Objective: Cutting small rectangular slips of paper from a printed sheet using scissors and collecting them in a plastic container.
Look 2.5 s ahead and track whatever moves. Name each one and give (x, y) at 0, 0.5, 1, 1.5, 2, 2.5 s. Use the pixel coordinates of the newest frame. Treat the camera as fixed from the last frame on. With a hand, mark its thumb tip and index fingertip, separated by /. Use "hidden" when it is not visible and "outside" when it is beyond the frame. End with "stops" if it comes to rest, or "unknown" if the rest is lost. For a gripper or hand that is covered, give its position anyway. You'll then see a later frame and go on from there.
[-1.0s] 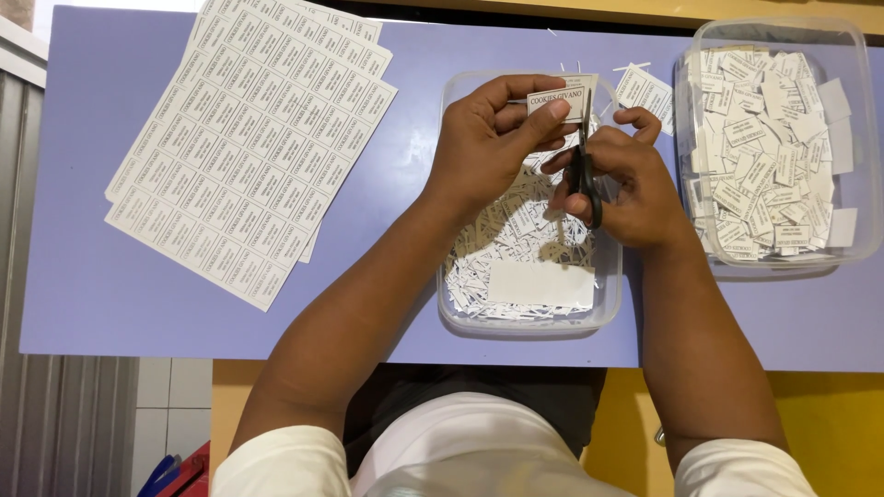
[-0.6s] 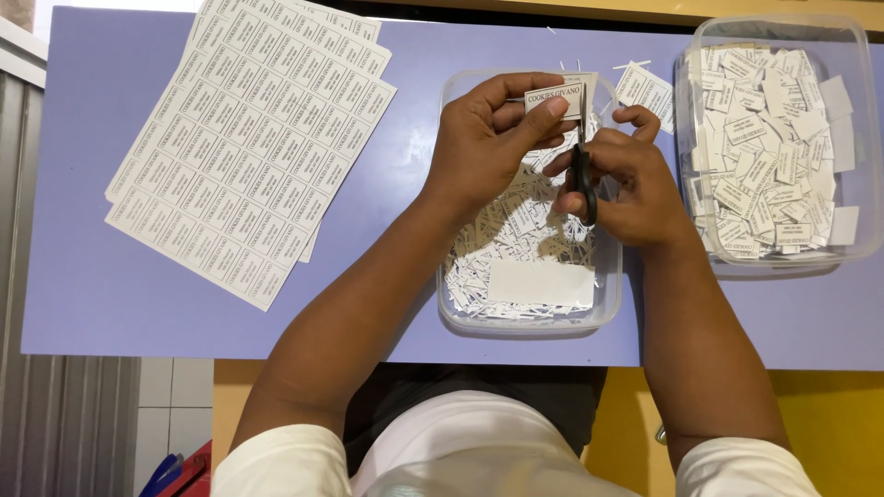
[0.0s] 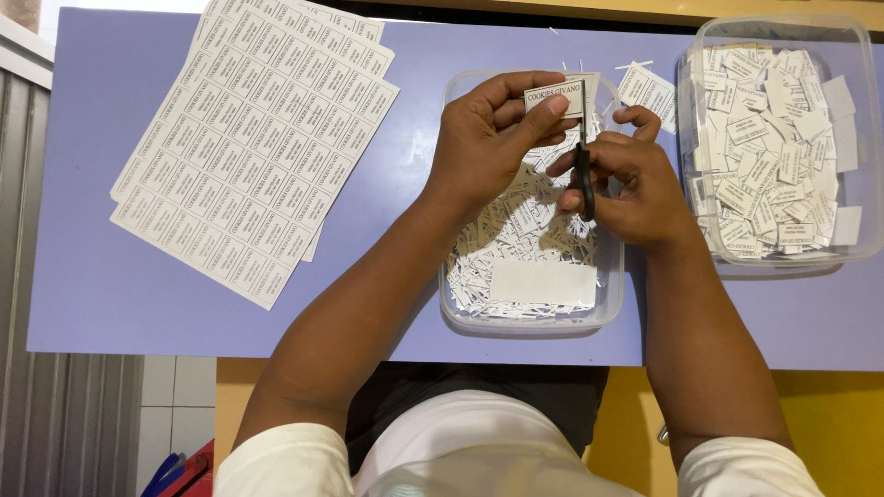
right hand: (554, 203)/(552, 179) (554, 198)/(552, 177) (559, 211)/(556, 202) (556, 209)/(555, 194) stops

